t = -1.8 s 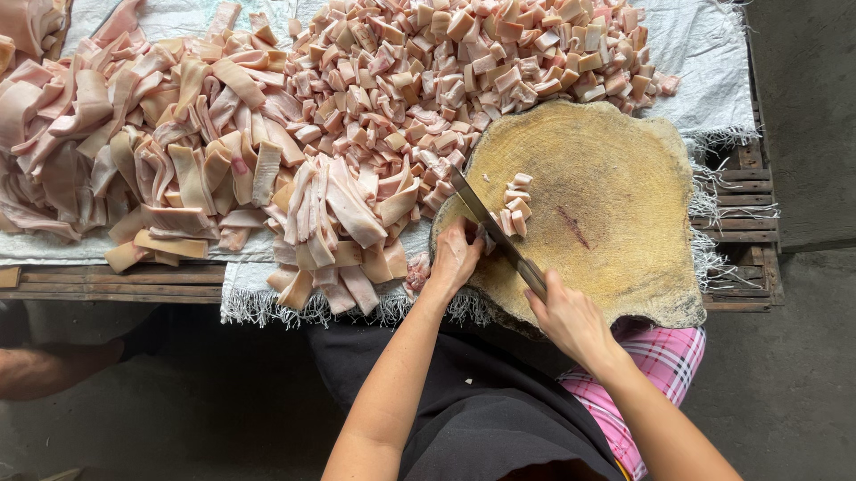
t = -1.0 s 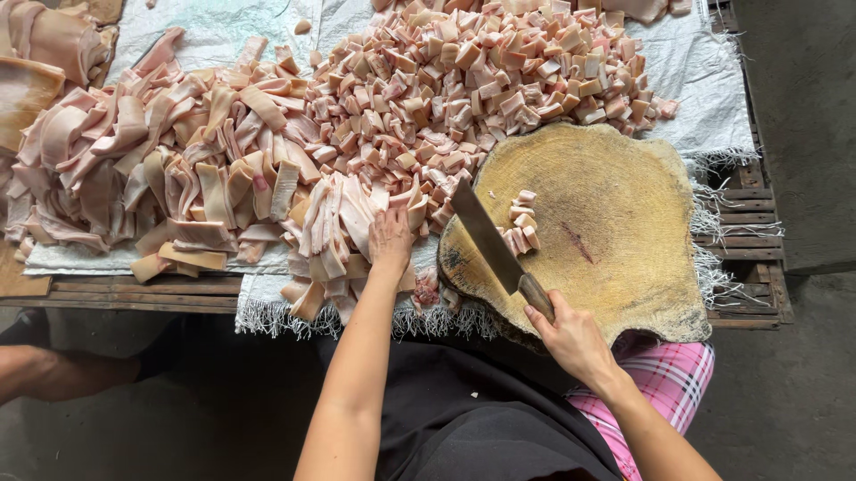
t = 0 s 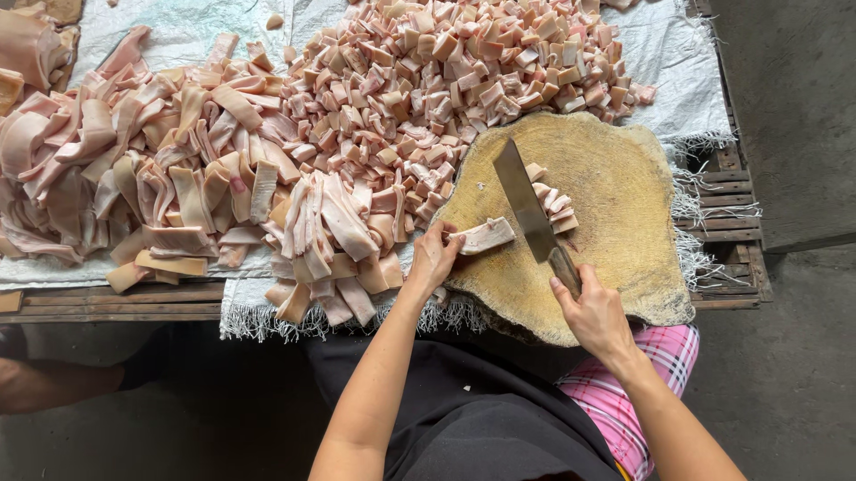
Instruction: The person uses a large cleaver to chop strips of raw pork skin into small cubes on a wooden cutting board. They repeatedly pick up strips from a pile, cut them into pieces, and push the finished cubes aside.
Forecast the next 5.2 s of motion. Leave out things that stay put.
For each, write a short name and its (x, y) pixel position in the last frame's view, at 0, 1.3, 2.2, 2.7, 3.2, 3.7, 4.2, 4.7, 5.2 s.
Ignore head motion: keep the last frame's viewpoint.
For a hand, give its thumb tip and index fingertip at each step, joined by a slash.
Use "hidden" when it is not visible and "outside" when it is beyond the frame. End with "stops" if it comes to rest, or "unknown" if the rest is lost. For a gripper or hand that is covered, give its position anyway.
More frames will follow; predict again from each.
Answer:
large cleaver: (531, 214) (522, 165) (524, 218) (476, 239) (546, 218) (540, 164) (512, 187) (487, 220) (470, 244)
tapered pork skin strip: (399, 211) (399, 211) (399, 211) (404, 216) (432, 230) (491, 242) (476, 249) (470, 250) (508, 224)
small heap of pork skin cubes: (554, 203) (554, 203) (554, 203) (554, 203) (567, 217) (554, 211) stops
left hand: (461, 236)/(453, 227) (467, 232)/(466, 229) (450, 232)/(449, 202) (410, 225)/(400, 226) (454, 248)/(454, 225) (471, 248)/(464, 243) (465, 246)/(457, 230) (466, 249)/(457, 231) (357, 203)/(353, 192)
right hand: (554, 279)/(570, 277) (547, 263)/(559, 261) (546, 286)/(557, 288) (514, 296)/(527, 292) (565, 279)/(583, 276) (555, 268)/(569, 266) (542, 269)/(557, 261) (523, 281)/(534, 284) (508, 307)/(520, 301)

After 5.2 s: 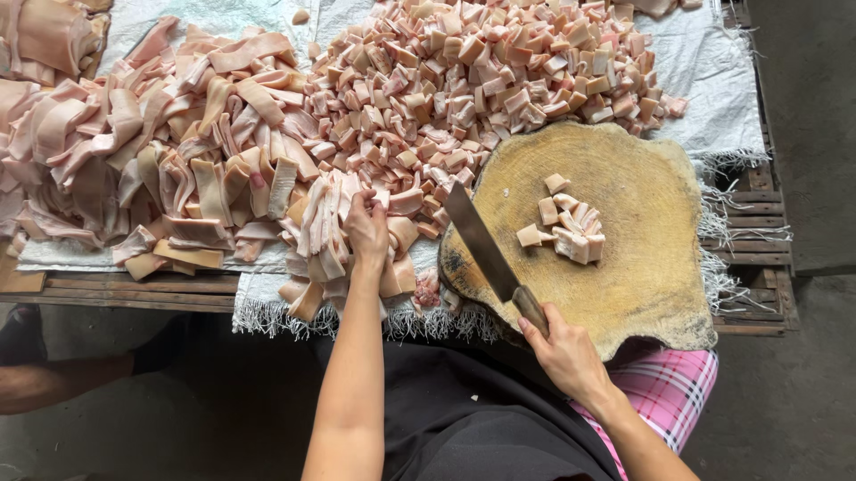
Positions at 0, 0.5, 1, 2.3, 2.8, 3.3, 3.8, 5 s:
large cleaver: (490, 254) (580, 226) (587, 227) (573, 229) (559, 184) (546, 218) (531, 224) (524, 228)
long pork skin strip: hidden hidden (398, 209) (454, 201) (496, 249) stops
small heap of pork skin cubes: (572, 226) (602, 220) (596, 236) stops
left hand: (376, 205)/(373, 194) (416, 208)/(409, 199) (399, 220)/(400, 182) (458, 198)/(461, 188) (458, 257)/(453, 246) (458, 254)/(453, 249) (462, 253)/(458, 248) (476, 242)/(478, 240)
right hand: (526, 321)/(538, 315) (595, 290)/(614, 295) (594, 292)/(611, 298) (588, 295)/(608, 298) (586, 285)/(599, 279) (570, 283)/(581, 283) (556, 288)/(569, 290) (551, 300)/(564, 296)

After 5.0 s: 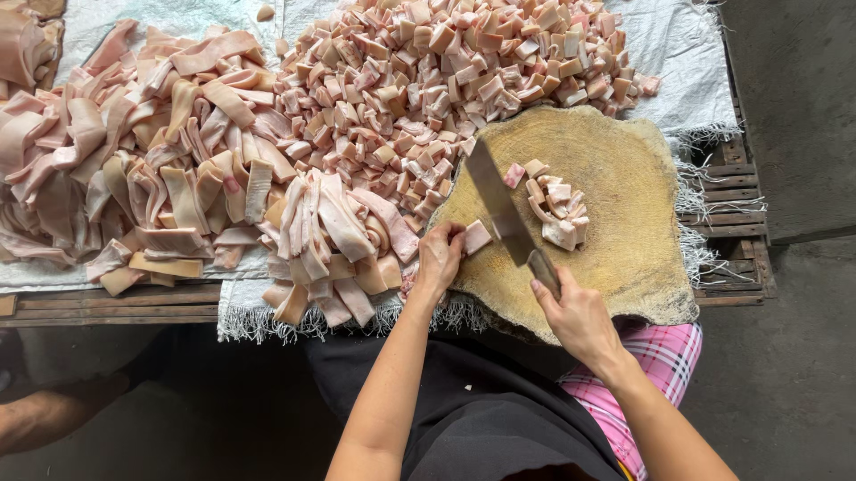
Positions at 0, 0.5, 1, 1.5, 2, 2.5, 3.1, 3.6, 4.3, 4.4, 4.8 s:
large cleaver: (506, 214) (491, 216) (470, 242) (553, 220) (555, 218) (533, 176) (539, 151) (544, 173) (544, 142) (495, 198) (528, 154)
long pork skin strip: (473, 238) (472, 238) (505, 215) hidden hidden hidden hidden hidden hidden hidden hidden
wide pink pork skin strip: (388, 220) (388, 220) (388, 220) (392, 225) (421, 236) (461, 244) stops
left hand: (460, 231)/(462, 229) (463, 233)/(461, 231) (400, 251)/(395, 231) (403, 243)/(387, 213) (404, 228)/(398, 199) (425, 248)/(419, 244) (426, 246)/(417, 242) (432, 245)/(423, 238) (442, 243)/(433, 239) (442, 245)/(436, 241) (447, 240)/(443, 237)
right hand: (535, 283)/(548, 279) (526, 277)/(536, 284) (511, 305)/(524, 302) (569, 283)/(590, 284) (572, 282)/(592, 282) (565, 280)/(578, 271) (562, 268)/(574, 266) (566, 273)/(579, 264) (549, 270)/(561, 267) (515, 281)/(535, 275) (554, 272)/(567, 269)

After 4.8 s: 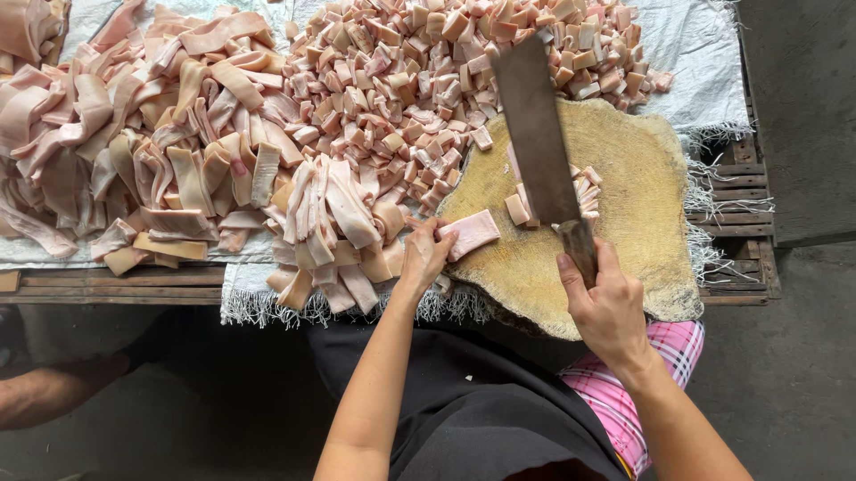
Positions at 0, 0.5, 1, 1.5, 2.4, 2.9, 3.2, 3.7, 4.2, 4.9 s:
large cleaver: (540, 147) (531, 198) (509, 223) (546, 172) (515, 208) (536, 222) (544, 137) (529, 202) (475, 243) (541, 209)
wide pink pork skin strip: (468, 234) (474, 232) (471, 234) (486, 234) (487, 227) (497, 225) (492, 226) (487, 229) (482, 230) hidden
left hand: (454, 232)/(450, 229) (462, 229)/(456, 222) (461, 228)/(455, 227) (457, 243)/(502, 209) (481, 233)/(465, 205) (481, 240)/(489, 205) (476, 247)/(468, 202) (485, 228)/(479, 219) (361, 221)/(313, 209) (354, 230)/(331, 219)
right hand: (562, 264)/(575, 262) (561, 277)/(575, 266) (540, 289)/(552, 288) (567, 270)/(577, 264) (542, 275)/(557, 286) (558, 287)/(572, 286) (556, 267)/(567, 262) (553, 272)/(559, 274) (519, 300)/(530, 293) (561, 275)/(583, 271)

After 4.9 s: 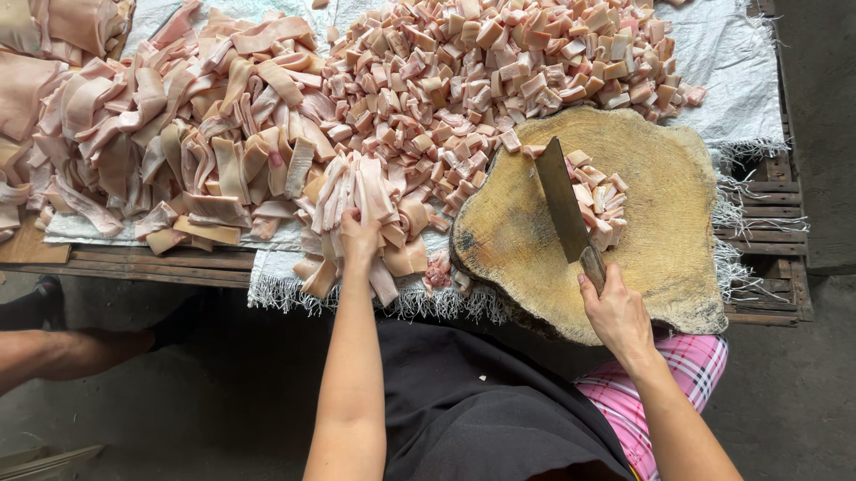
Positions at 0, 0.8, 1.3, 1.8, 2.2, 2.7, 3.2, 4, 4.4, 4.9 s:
large cleaver: (566, 211) (575, 208) (575, 211) (552, 188) (523, 212) (520, 216) (520, 212) (538, 194) (522, 221) (529, 217)
long pale pork skin strip: (373, 191) (513, 237) (521, 240) (487, 239) (482, 240) (486, 241) (494, 235) (500, 233) (504, 236) (513, 232)
left hand: (379, 223)/(358, 212) (467, 239)/(472, 203) (501, 250)/(483, 229) (460, 242)/(452, 237) (459, 241)/(453, 237) (471, 239)/(462, 232) (481, 235)/(472, 231) (490, 228)/(484, 223) (496, 223)/(485, 217) (503, 227)/(500, 221)
right hand: (581, 277)/(604, 276) (587, 277)/(611, 273) (586, 278)/(609, 272) (577, 277)/(591, 268) (548, 275)/(563, 273) (545, 277)/(561, 276) (539, 272)/(560, 264) (560, 269)/(571, 266) (541, 281)/(558, 280) (551, 288)/(567, 286)

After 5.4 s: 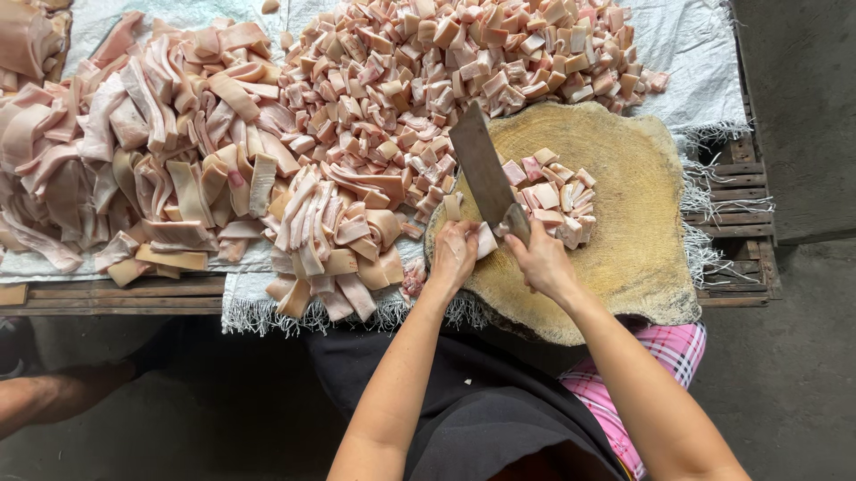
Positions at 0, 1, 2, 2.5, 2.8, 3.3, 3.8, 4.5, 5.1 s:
large cleaver: (486, 174) (476, 191) (485, 183) (530, 207) (545, 187) (527, 213) (528, 217) (535, 216) (505, 152)
long pale pork skin strip: (483, 240) (466, 222) (478, 234) hidden hidden hidden hidden hidden hidden
broad pale pork skin strip: hidden hidden hidden hidden hidden hidden (386, 240) (433, 205) (452, 241)
curved pork skin strip: (369, 182) (369, 182) (369, 182) (369, 182) (362, 188) (324, 185) hidden hidden hidden
small heap of pork skin cubes: (556, 199) (556, 199) (556, 199) (570, 202) (581, 204) (567, 201) stops
left hand: (471, 235)/(475, 228) (468, 239)/(462, 222) (418, 230)/(409, 218) (386, 205)/(378, 174) (383, 207)/(392, 201) (341, 188)/(349, 171) (356, 253)/(360, 246) (426, 211)/(425, 211) (424, 248)/(422, 241)
right hand: (511, 242)/(524, 242) (499, 258)/(517, 251) (511, 264)/(526, 255) (554, 267)/(562, 272) (568, 244)/(569, 260) (554, 280)/(570, 280) (549, 282)/(572, 277) (554, 282)/(575, 282) (541, 269)/(556, 259)

